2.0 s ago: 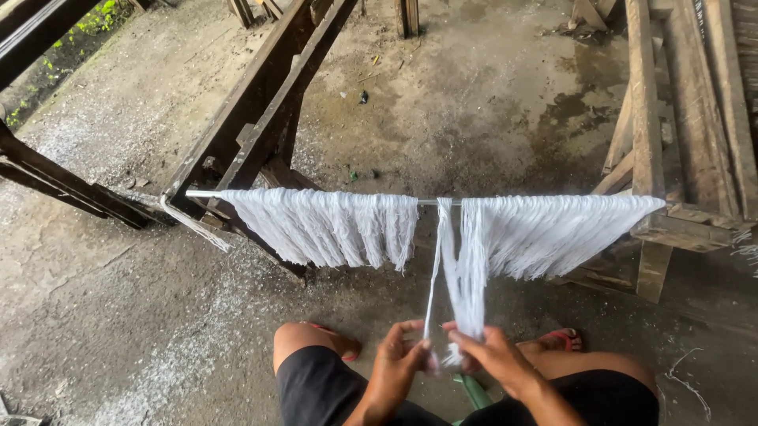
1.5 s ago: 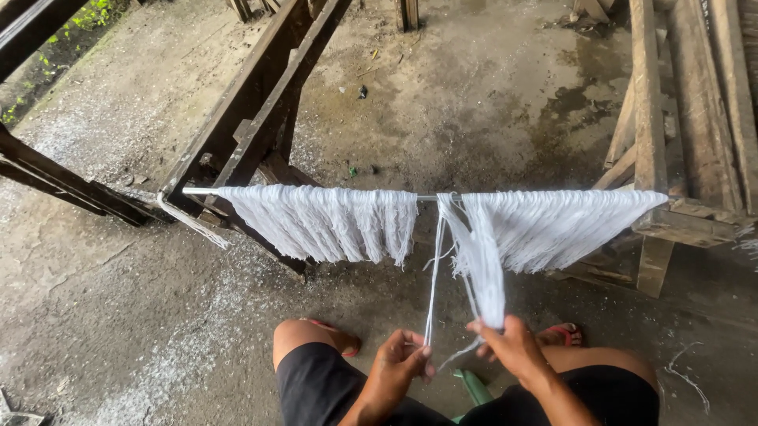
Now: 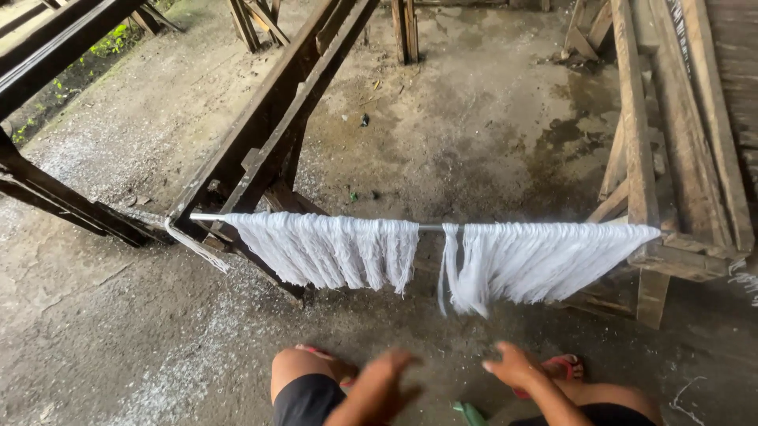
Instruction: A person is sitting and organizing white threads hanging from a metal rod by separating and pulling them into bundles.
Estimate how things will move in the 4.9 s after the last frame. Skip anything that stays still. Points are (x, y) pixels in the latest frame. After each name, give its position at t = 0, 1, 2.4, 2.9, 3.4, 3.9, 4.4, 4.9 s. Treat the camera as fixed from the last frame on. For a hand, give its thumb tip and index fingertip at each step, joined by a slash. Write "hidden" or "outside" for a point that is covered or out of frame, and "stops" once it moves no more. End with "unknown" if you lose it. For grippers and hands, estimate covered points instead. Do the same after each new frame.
white thread bundle: (464, 270) (421, 266) (396, 268) (401, 277) (408, 255) stops
left hand: (420, 388)/(421, 363) (387, 230)/(400, 223) (429, 289)/(431, 261) (434, 339)/(433, 343) (475, 343)/(478, 343) (460, 347)/(463, 351) (450, 328)/(449, 330) (460, 351)/(462, 353)
right hand: (485, 361)/(501, 343) (447, 243)/(447, 245) unknown

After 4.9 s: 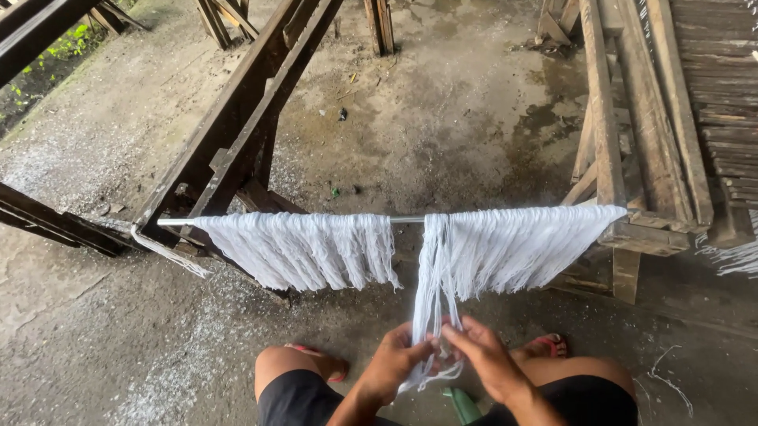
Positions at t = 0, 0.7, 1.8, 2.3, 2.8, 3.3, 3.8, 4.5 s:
left hand: (435, 339)/(438, 341) (431, 339)/(445, 350) (421, 341)/(419, 344) (394, 324)/(396, 331) (414, 332)/(412, 335) (418, 332)/(416, 338) (429, 362)/(431, 366) (404, 340)/(415, 349)
right hand: (449, 331)/(440, 332) (442, 322)/(431, 329) (435, 333)/(432, 340) (472, 319)/(469, 327) (446, 343)/(441, 344) (462, 339)/(462, 330) (430, 352)/(429, 353) (439, 342)/(438, 352)

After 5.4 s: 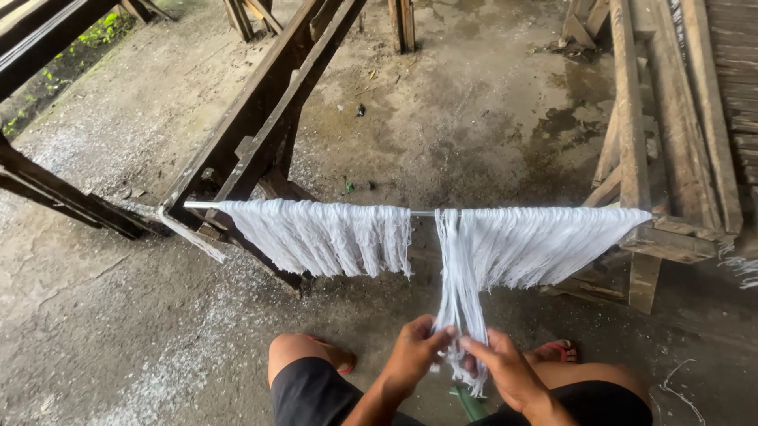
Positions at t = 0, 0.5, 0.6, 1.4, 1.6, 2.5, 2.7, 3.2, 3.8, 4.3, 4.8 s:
white thread bundle: (459, 290) (456, 292) (458, 293) (452, 287) (452, 285) (472, 276) (469, 283) (472, 280) (478, 277) (501, 276) (392, 236)
left hand: (453, 326)/(450, 338) (445, 331)/(443, 340) (456, 330)/(454, 340) (448, 344)/(452, 349) (440, 334)/(442, 347) (389, 323)/(404, 317) (415, 335)/(416, 336) (442, 321)/(439, 328) (422, 339)/(433, 357) (427, 371)/(427, 363) (382, 224)/(395, 204)
right hand: (464, 340)/(461, 344) (464, 345)/(463, 346) (459, 345)/(457, 343) (454, 332)/(452, 344) (447, 331)/(450, 342) (488, 325)/(483, 324) (474, 329)/(474, 330) (474, 332)/(461, 337) (494, 325)/(486, 334) (515, 339)/(518, 347) (405, 230)/(407, 219)

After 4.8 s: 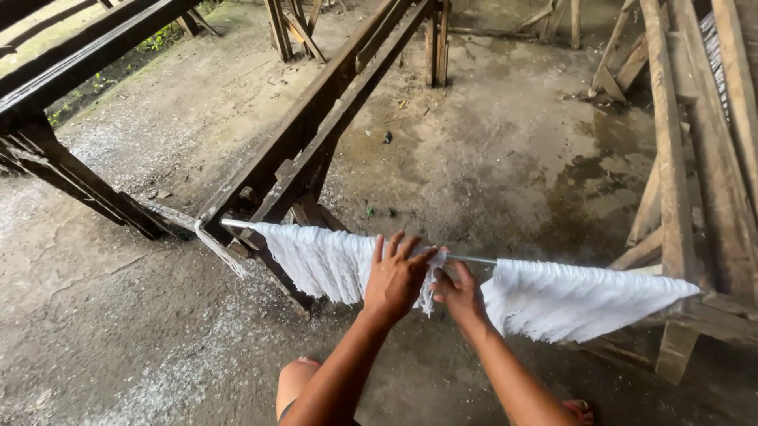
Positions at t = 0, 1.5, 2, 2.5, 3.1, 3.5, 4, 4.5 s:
white thread bundle: (429, 278) (434, 298) (409, 301) (435, 279) stops
white thread bundle: hidden (485, 321) (485, 328) (485, 336) (490, 342) (476, 329) (483, 334) (489, 329)
left hand: (421, 264)/(434, 246) (459, 322)/(417, 290) (388, 345)/(388, 342) (485, 371)/(487, 376) (497, 386)/(497, 385) (464, 372)/(462, 374) (475, 386)/(477, 392) (491, 373)/(486, 390)
right hand: (440, 271)/(441, 259) (464, 373)/(460, 381) unknown

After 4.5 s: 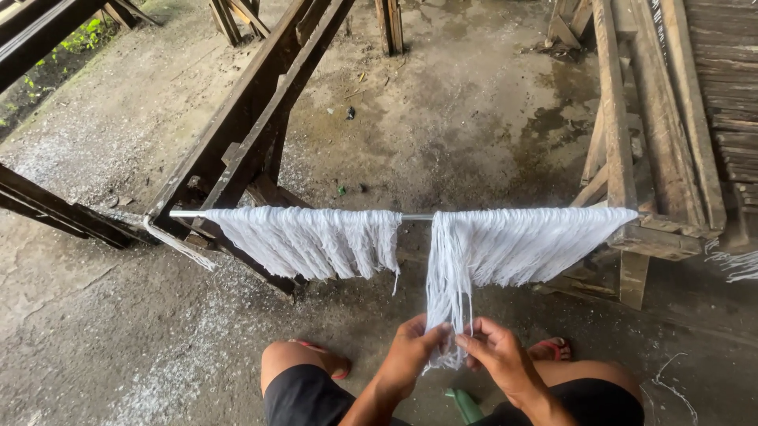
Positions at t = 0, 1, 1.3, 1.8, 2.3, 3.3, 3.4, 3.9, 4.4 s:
left hand: (449, 324)/(446, 341) (422, 322)/(422, 325) (430, 329)/(433, 334) (454, 345)/(455, 338) (441, 347)/(436, 356) (452, 374)/(452, 370) (447, 375)/(446, 373) (440, 350)/(446, 353) (405, 331)/(405, 344)
right hand: (459, 341)/(457, 341) (508, 319)/(509, 320) (470, 350)/(463, 357) (452, 337)/(447, 334) (472, 334)/(472, 337) (448, 362)/(442, 352) (466, 355)/(455, 345) (440, 341)/(439, 341) (484, 326)/(472, 328)

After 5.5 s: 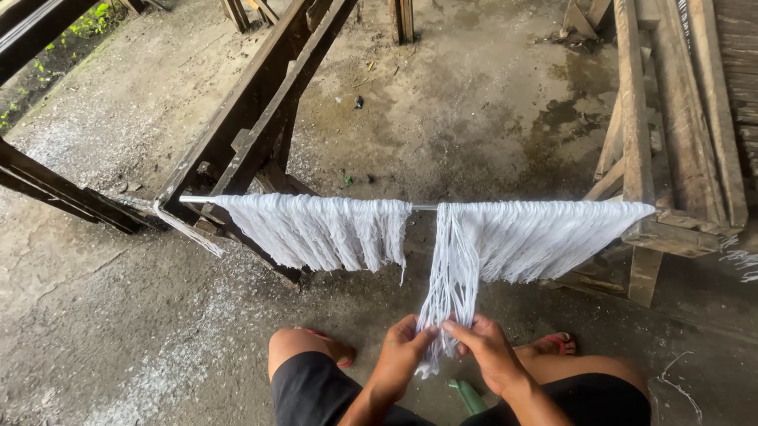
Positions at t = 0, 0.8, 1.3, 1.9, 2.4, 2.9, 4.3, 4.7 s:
white thread bundle: (454, 280) (448, 283) (462, 262) (456, 278) (448, 279) (458, 275) (462, 277) (467, 274)
left hand: (435, 325)/(438, 327) (435, 338)/(430, 344) (397, 326)/(400, 334) (452, 324)/(452, 326) (446, 338)/(453, 359) (447, 321)/(450, 331) (444, 348)/(441, 356) (442, 370)/(443, 389)
right hand: (445, 328)/(446, 326) (445, 332)/(444, 342) (502, 315)/(500, 306) (460, 345)/(465, 348) (446, 329)/(440, 332) (447, 342)/(443, 339) (447, 339)/(454, 349) (469, 332)/(463, 321)

